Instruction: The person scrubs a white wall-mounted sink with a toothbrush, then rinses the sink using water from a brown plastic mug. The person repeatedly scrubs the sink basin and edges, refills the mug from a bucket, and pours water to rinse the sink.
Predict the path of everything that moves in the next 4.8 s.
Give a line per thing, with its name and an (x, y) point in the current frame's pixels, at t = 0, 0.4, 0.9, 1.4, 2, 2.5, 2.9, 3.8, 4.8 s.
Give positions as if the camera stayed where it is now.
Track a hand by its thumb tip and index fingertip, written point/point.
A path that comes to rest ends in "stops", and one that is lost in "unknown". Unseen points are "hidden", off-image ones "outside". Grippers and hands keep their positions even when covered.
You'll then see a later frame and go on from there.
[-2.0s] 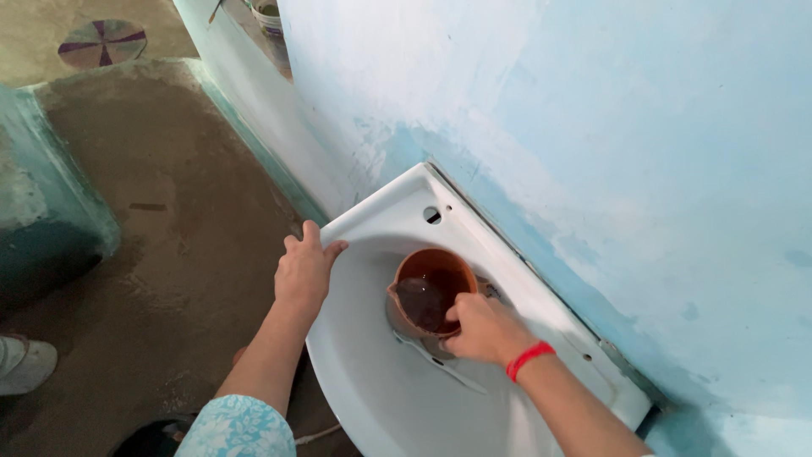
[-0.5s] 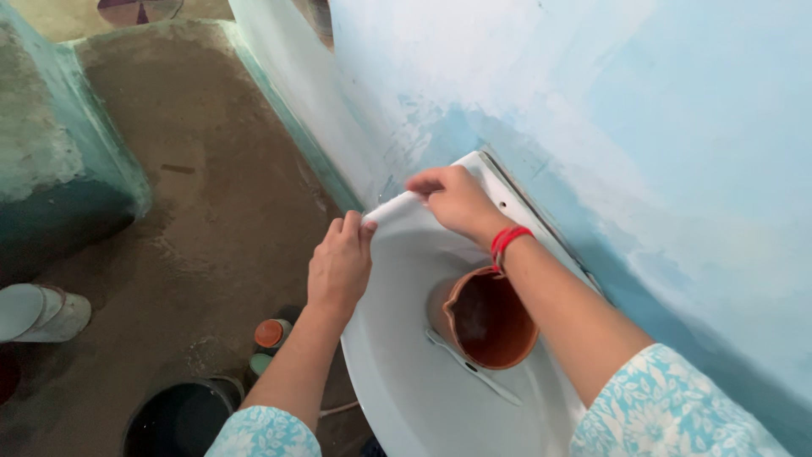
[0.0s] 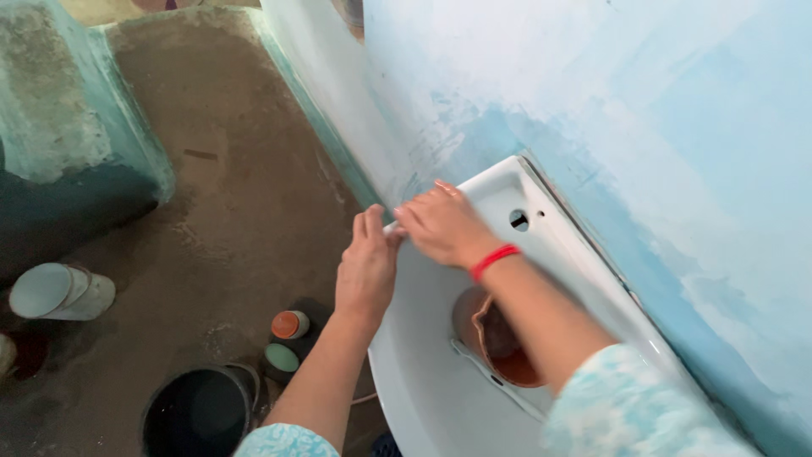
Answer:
brown plastic mug: (495, 336) (495, 336) (514, 325) (511, 334) (452, 344) (467, 438) (454, 296) (475, 290) (162, 415)
left hand: (403, 228)/(380, 210) (402, 226)/(388, 223) (396, 252)/(369, 239) (390, 293)/(361, 274) (369, 264)/(358, 240) (391, 305)/(383, 302) (406, 211)/(413, 216) (404, 256)/(411, 232) (134, 412)/(143, 350)
right hand: (404, 212)/(408, 221) (407, 213)/(408, 209) (467, 337)/(509, 343) (547, 334)/(529, 327) (440, 343)/(436, 337) (439, 368)/(440, 368) (486, 234)/(496, 249) (504, 303)/(502, 293) (273, 428)/(181, 368)

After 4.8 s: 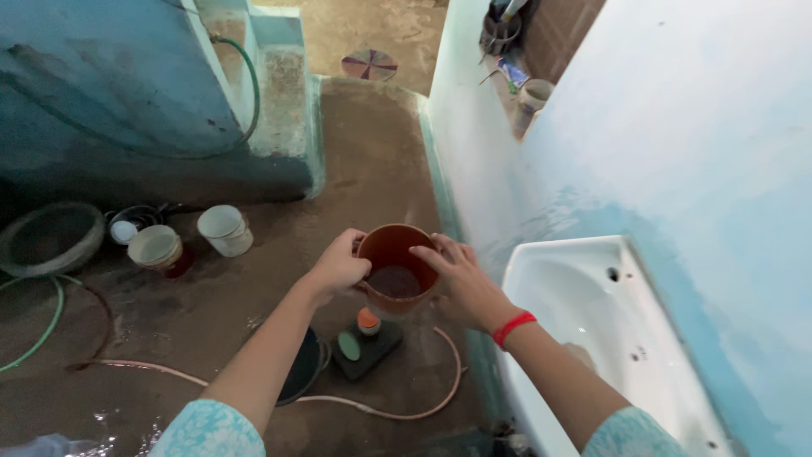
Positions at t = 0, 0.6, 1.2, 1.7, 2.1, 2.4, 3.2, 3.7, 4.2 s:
brown plastic mug: (397, 268) (274, 290) (244, 294) (258, 313) (264, 313) (259, 320) (255, 308) (254, 310) (248, 309)
left hand: (365, 268)/(371, 242) (242, 300)/(253, 273) (234, 292)/(209, 271) (256, 320)/(250, 310) (265, 319)/(255, 300) (264, 326)/(248, 293) (250, 332)/(251, 323) (249, 315)/(235, 313) (240, 326)/(244, 311)
right hand: (438, 304)/(414, 249) (324, 303)/(305, 281) (269, 299)/(265, 291) (268, 310)/(270, 305) (271, 304)/(275, 307) (272, 301)/(276, 305) (278, 316)/(272, 307) (273, 311)/(266, 309) (273, 313)/(264, 312)

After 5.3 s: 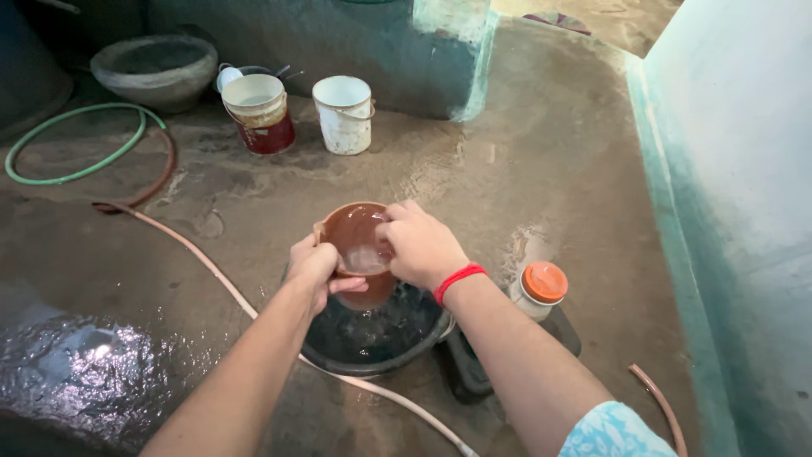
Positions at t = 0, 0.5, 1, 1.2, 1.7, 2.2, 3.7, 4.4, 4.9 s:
brown plastic mug: (360, 251) (339, 296) (366, 260) (374, 265) (389, 231) (555, 87) hidden outside outside
left hand: (333, 264)/(345, 231) (326, 280)/(333, 255) (337, 273)/(344, 232) (344, 276)/(354, 238) (351, 254)/(358, 212) (489, 143)/(485, 102) outside outside outside
right hand: (389, 256)/(377, 244) (378, 285)/(374, 281) (386, 310)/(375, 255) (397, 309)/(394, 277) (409, 279)/(413, 256) (595, 176)/(592, 167) unknown

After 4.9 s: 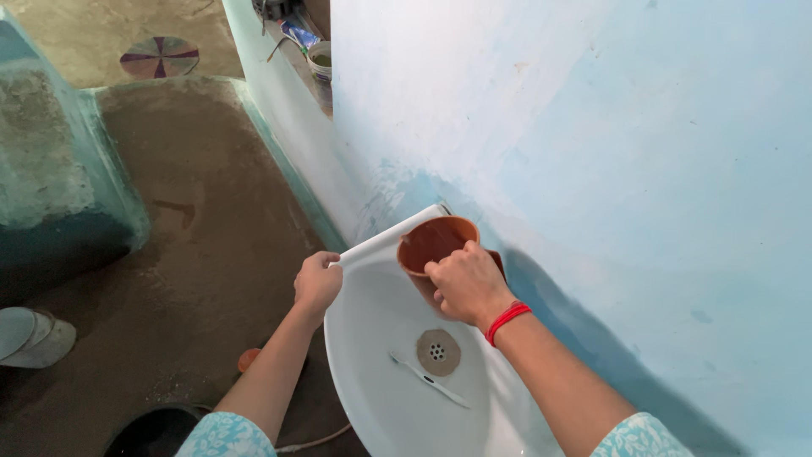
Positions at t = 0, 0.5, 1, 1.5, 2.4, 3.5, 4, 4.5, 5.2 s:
brown plastic mug: (438, 258) (400, 305) (435, 326) (442, 343) (432, 339) stops
white toothbrush: (429, 380) (429, 380) (429, 380) (429, 380) (367, 316) hidden hidden hidden hidden
left hand: (332, 273)/(335, 256) (342, 309)/(324, 285) (350, 296)/(326, 280) (354, 296)/(326, 274) (354, 282)/(328, 260) (372, 284)/(349, 262) (369, 285)/(348, 261) (372, 283)/(353, 257) (371, 276)/(357, 252)
right hand: (444, 291)/(442, 284) (422, 343)/(414, 340) (442, 366)/(435, 369) (434, 381)/(436, 379) (365, 334)/(369, 315) (405, 270)/(386, 234) (410, 255)/(395, 217) (384, 265)/(364, 230) (390, 252)/(404, 215)

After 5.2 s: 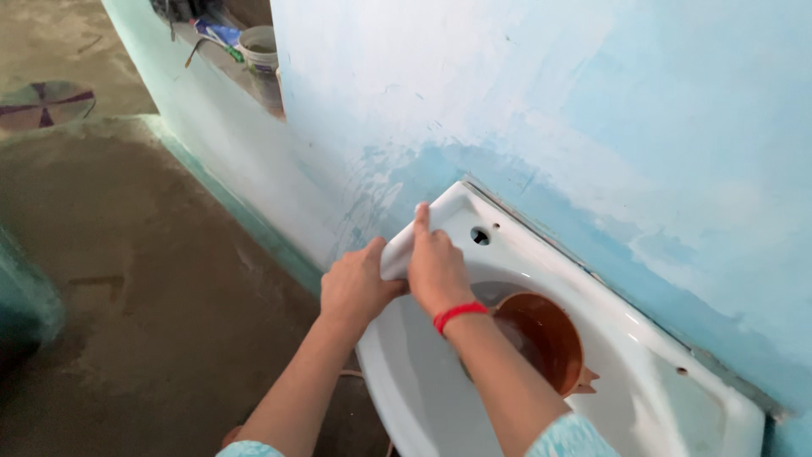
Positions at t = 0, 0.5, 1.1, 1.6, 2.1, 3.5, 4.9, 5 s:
left hand: (411, 285)/(384, 260) (412, 290)/(387, 256) (403, 288)/(383, 254) (398, 282)/(379, 248) (399, 276)/(377, 251) (400, 271)/(375, 249) (400, 289)/(378, 250) (401, 286)/(377, 252)
right hand: (425, 250)/(430, 201) (446, 254)/(462, 218) (434, 281)/(435, 235) (419, 287)/(424, 240) (405, 303)/(410, 253) (402, 308)/(406, 253) (414, 287)/(421, 242) (411, 282)/(425, 238)

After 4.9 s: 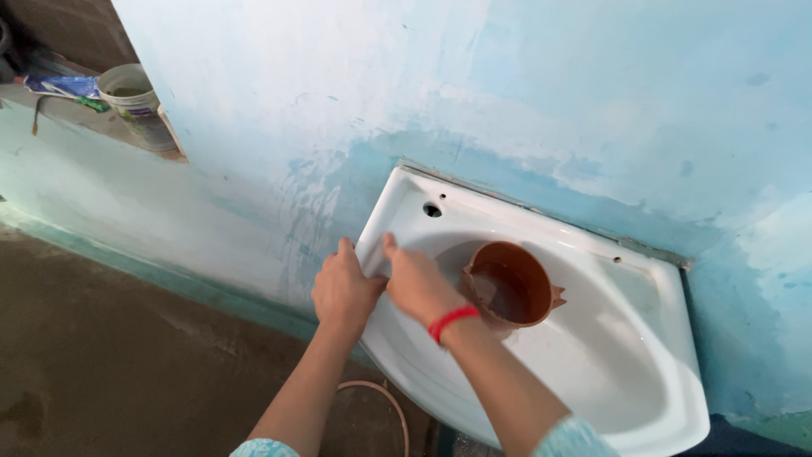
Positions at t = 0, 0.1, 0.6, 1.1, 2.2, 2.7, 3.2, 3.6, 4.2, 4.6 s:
right hand: (397, 276)/(387, 236) (394, 273)/(389, 230) (410, 240)/(406, 204) (442, 218)/(411, 191) (416, 200)/(395, 169) (418, 215)/(394, 181) (415, 221)/(393, 183) (414, 225)/(395, 185) (414, 211)/(398, 172) (428, 209)/(396, 173)

